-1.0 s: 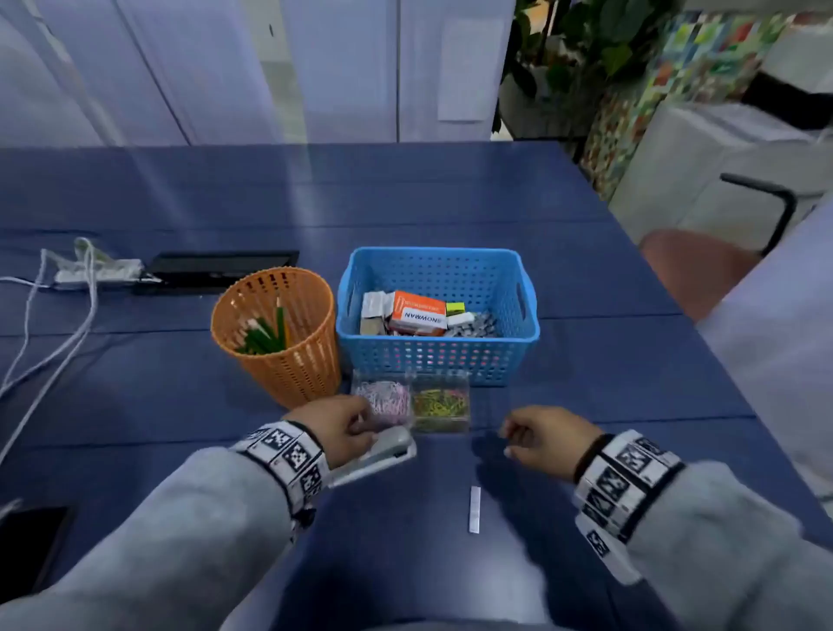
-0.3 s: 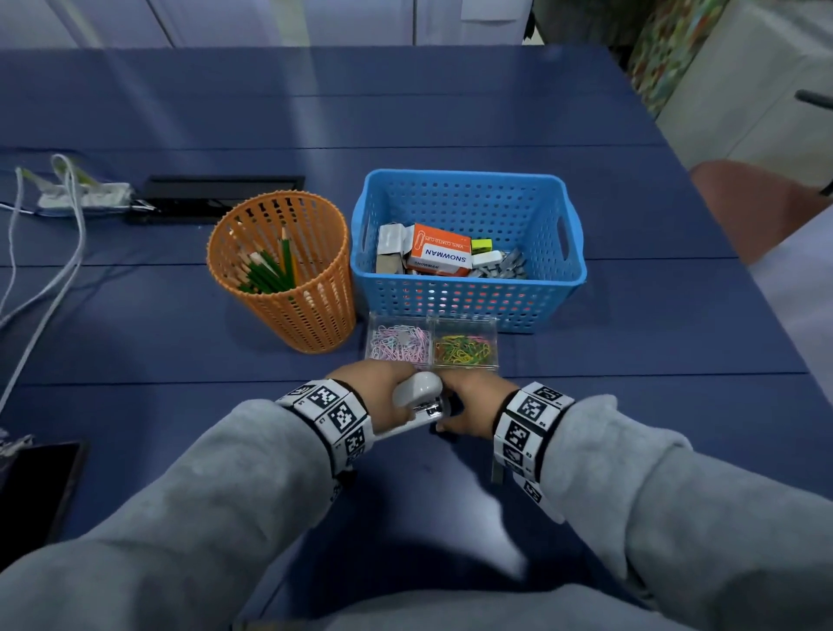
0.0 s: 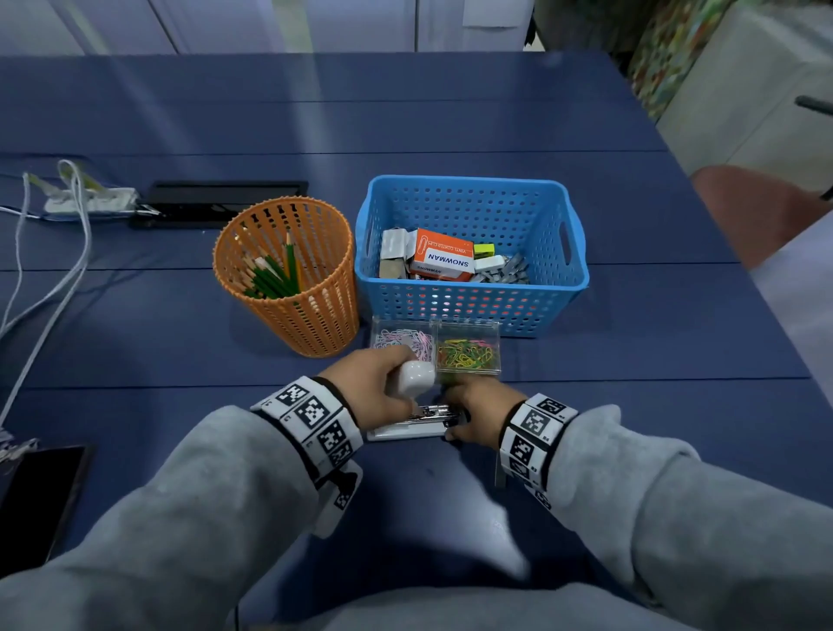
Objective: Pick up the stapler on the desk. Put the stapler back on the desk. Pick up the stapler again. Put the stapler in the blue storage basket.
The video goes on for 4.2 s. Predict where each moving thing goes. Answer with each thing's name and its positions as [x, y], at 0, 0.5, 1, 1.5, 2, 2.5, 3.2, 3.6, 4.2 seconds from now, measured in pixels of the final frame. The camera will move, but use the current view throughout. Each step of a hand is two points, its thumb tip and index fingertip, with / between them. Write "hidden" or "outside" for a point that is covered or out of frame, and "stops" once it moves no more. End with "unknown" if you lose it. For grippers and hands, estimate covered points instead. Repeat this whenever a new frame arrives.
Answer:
white and grey stapler: [414, 416] [404, 418] [412, 421] [424, 422] [422, 420] [407, 421] [402, 420] [411, 414] [448, 411]
strip of staples: [498, 471] [498, 471] [498, 471] [498, 471] [466, 417] [427, 414] hidden hidden hidden
left hand: [418, 408]/[421, 382] [332, 405]/[342, 383] [360, 430]/[368, 403] [383, 433]/[393, 410] [379, 434]/[391, 408] [379, 433]/[390, 408] [324, 436]/[320, 415] [377, 402]/[377, 378] [429, 423]/[443, 393]
right hand: [443, 438]/[434, 403] [455, 438]/[454, 406] [457, 440]/[452, 405] [514, 466]/[483, 449] [474, 426]/[473, 418] [436, 414]/[435, 405] [450, 423]/[448, 403] [447, 423]/[452, 404] [454, 430]/[454, 401]

